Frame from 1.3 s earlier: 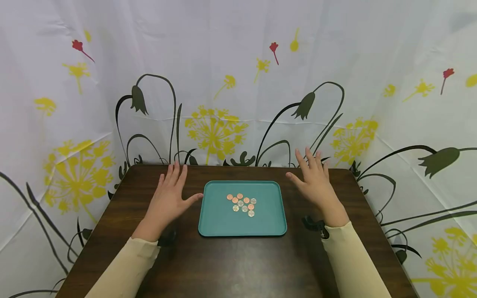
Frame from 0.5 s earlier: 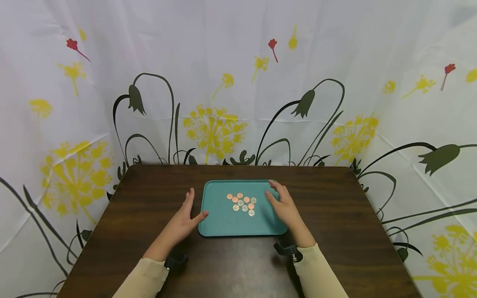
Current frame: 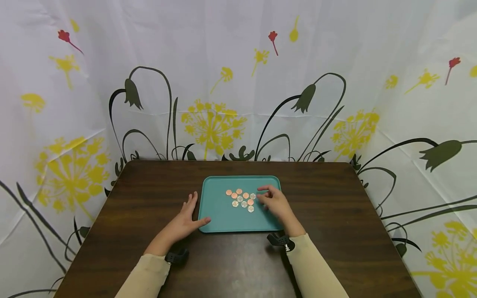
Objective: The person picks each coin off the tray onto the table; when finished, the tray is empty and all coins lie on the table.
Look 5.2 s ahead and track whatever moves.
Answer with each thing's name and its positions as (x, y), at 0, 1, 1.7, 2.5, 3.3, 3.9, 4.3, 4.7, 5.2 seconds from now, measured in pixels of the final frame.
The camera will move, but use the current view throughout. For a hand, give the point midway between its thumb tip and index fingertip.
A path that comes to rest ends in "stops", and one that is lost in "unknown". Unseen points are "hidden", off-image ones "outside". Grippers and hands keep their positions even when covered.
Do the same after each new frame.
silver coin: (253, 196) (252, 196) (255, 198) (295, 179) (299, 181) stops
left hand: (195, 204) (200, 211) stops
right hand: (248, 192) (243, 195) (247, 198) (286, 181) (293, 178) (292, 178) (291, 178) (293, 181) (265, 188)

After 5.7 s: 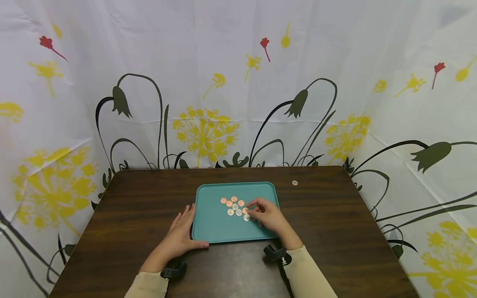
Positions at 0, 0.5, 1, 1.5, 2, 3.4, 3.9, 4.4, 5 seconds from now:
copper coin: (245, 210) (245, 210) (245, 211) (245, 210) (248, 209) (303, 183) stops
right hand: (237, 209) (235, 209) (236, 210) (237, 211) (239, 209) (294, 181) stops

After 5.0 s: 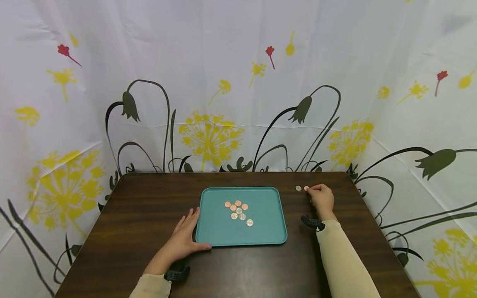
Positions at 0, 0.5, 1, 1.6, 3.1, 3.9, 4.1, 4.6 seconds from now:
silver coin: (250, 223) (250, 223) (250, 223) (250, 223) (252, 224) (259, 207) (275, 197) (304, 195)
right hand: (298, 188) (297, 188) (297, 190) (265, 200) (242, 223) (251, 207) (266, 198) (296, 193)

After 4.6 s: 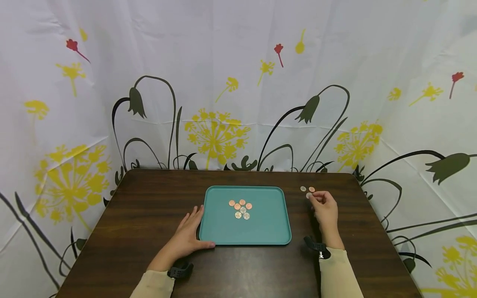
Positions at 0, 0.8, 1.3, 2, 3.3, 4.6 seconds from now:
silver coin: (309, 195) (322, 190) stops
right hand: (301, 194) (313, 189) (312, 189) (312, 189) (314, 190) (257, 200)

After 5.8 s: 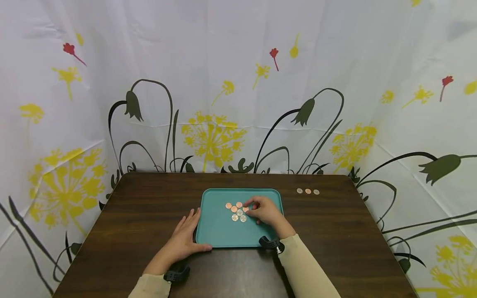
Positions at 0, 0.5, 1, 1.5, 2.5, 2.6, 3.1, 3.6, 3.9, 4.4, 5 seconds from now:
copper coin: (245, 209) (247, 209) (249, 208) (256, 196) (333, 186) (334, 189) (325, 192) stops
right hand: (236, 208) (237, 209) (239, 207) (246, 197) (322, 185) (322, 188) (316, 191) (316, 192) (316, 192) (316, 192) (321, 192)

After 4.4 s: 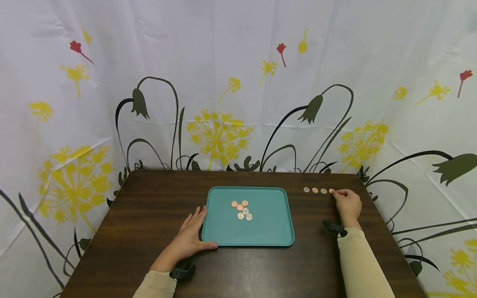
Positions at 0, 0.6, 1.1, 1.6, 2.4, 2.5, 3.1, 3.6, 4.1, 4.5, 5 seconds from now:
copper coin: (244, 203) (244, 203) (244, 203) (244, 203) (244, 203) (244, 203) (246, 204) (248, 201) (259, 191) (296, 193) (307, 199)
right hand: (323, 191) (328, 191) (296, 191) (251, 198) (237, 199) (236, 200) (236, 202) (240, 200) (251, 191) (287, 193) (299, 198)

